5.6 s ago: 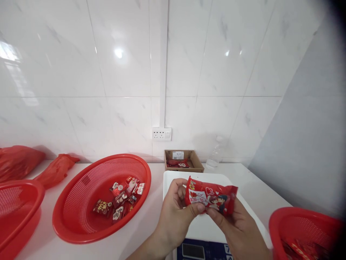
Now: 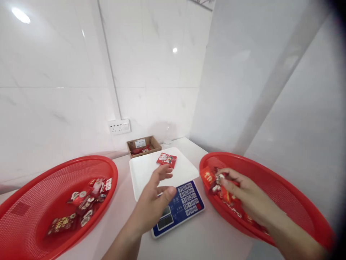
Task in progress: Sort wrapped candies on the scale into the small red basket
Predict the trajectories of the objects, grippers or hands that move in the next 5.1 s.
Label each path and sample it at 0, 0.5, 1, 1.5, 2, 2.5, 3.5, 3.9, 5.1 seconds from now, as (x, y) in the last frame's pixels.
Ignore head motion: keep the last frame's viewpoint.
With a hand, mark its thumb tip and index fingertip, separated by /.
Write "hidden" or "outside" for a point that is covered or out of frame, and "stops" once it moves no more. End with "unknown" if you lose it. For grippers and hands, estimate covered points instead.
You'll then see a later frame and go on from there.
dark maroon candy packet: (219, 181) (142, 170) (158, 158) (168, 163) stops
small orange-red candy with gold lettering: hidden (168, 185) (176, 174) (181, 173) (177, 164) stops
small orange-red candy with gold lettering: (208, 177) (144, 167) (142, 169) (148, 174) (165, 181) (168, 181) (167, 173) (170, 176) (162, 168)
left hand: (172, 185)/(170, 166) (161, 178)/(158, 161) (151, 166)/(149, 159) (150, 165)/(151, 161) (168, 189)/(161, 162) (167, 179)/(164, 164) (160, 172)/(160, 185) (158, 170)/(161, 186) (158, 172)/(160, 181)
right hand: (216, 175)/(215, 176) (161, 165)/(157, 163) (168, 160)/(166, 159) (176, 159)/(173, 156) (164, 180)/(162, 182) (167, 169)/(168, 176) (157, 175)/(160, 187) (160, 174)/(166, 187) (161, 171)/(161, 176)

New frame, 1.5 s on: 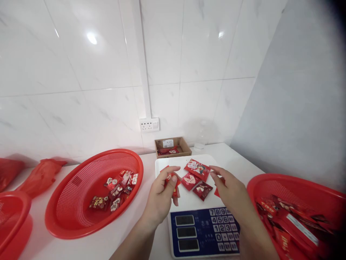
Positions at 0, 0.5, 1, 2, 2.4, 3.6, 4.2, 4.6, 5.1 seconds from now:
small orange-red candy with gold lettering: (217, 192) (213, 181) stops
small orange-red candy with gold lettering: (174, 184) (194, 199) (199, 201) (198, 192) (204, 199) (192, 183) (186, 193) (188, 193) (191, 191)
left hand: (177, 175)/(179, 169) (198, 211)/(190, 173) (199, 200)/(195, 177) (190, 189)/(188, 204) (188, 186)/(189, 206) (187, 188)/(189, 199) (189, 196)/(182, 207) (190, 194)/(193, 201) (192, 195)/(195, 209)
right hand: (212, 172)/(207, 167) (194, 198)/(191, 199) (199, 185)/(199, 194) (185, 192)/(188, 207) (190, 191)/(195, 209) (191, 186)/(190, 192) (188, 193)/(187, 205) (190, 193)/(190, 196) (188, 193)/(186, 205)

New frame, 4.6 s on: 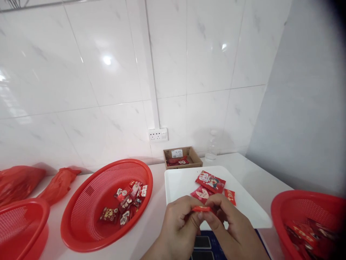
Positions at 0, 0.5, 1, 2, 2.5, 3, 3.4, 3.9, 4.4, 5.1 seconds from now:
small orange-red candy with gold lettering: (201, 209) (205, 207) (205, 211) (193, 198) (197, 202) (195, 203) (195, 204) (201, 203) (199, 202) (198, 200)
left hand: (204, 211)/(208, 219) (206, 211)/(210, 228) (219, 237)/(227, 231) (197, 199)/(196, 208) (201, 204)/(201, 213) (197, 206)/(198, 214) (198, 206)/(197, 216) (205, 210)/(203, 209) (200, 208)/(200, 211) (198, 207)/(200, 208)
right hand: (203, 209)/(204, 213) (202, 209)/(200, 223) (203, 215)/(200, 231) (199, 206)/(202, 223) (203, 206)/(203, 214) (201, 205)/(201, 214) (203, 208)/(200, 213) (208, 204)/(204, 210) (204, 205)/(200, 204) (202, 203)/(199, 204)

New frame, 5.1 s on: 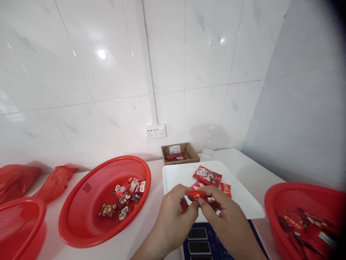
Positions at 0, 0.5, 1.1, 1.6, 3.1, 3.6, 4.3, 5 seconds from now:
small orange-red candy with gold lettering: (196, 194) (199, 193) (200, 193) (198, 193) (196, 192) (190, 189) (195, 209) (220, 184)
left hand: (195, 201)/(198, 202) (196, 199)/(195, 204) (197, 200)/(197, 206) (193, 195)/(194, 201) (196, 195)/(194, 200) (190, 189)/(190, 196) (205, 213)/(196, 181) (188, 198)/(182, 178)
right hand: (199, 197)/(197, 198) (200, 195)/(198, 199) (200, 194)/(197, 198) (198, 195)/(196, 197) (200, 197)/(195, 202) (199, 194)/(194, 196) (200, 203)/(200, 205) (223, 180)/(224, 189)

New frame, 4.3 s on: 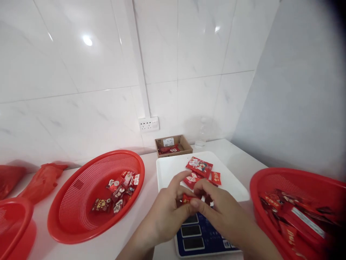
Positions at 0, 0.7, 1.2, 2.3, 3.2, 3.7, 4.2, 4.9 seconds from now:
small orange-red candy with gold lettering: (187, 199) (211, 173) (204, 180) (200, 180) stops
left hand: (196, 202)/(189, 172) (180, 189)/(174, 169) (181, 192)/(178, 174) (225, 250)/(225, 235) outside outside outside outside
right hand: (192, 193)/(192, 194) (214, 169)/(214, 178) (206, 180)/(201, 177) outside unknown

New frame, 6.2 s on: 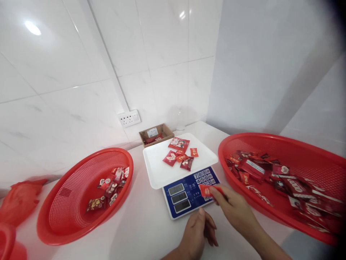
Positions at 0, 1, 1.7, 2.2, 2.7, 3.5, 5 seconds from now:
pinkish-red candy packet with white heart: (171, 158) (171, 158) (171, 158) (171, 159) (139, 154) hidden hidden
small orange-red candy with gold lettering: (208, 190) hidden (190, 154) stops
left hand: (200, 207)/(213, 227) (210, 214)/(217, 231) (227, 251)/(223, 252) (175, 166)/(173, 155) (135, 164)/(138, 150) (178, 151)/(184, 143) (139, 159)/(147, 153)
right hand: (208, 187)/(209, 196) (170, 164)/(170, 150) (207, 194)/(205, 202) (207, 197)/(203, 202) (208, 200)/(206, 209) (203, 205)/(205, 215) (208, 206)/(206, 216)

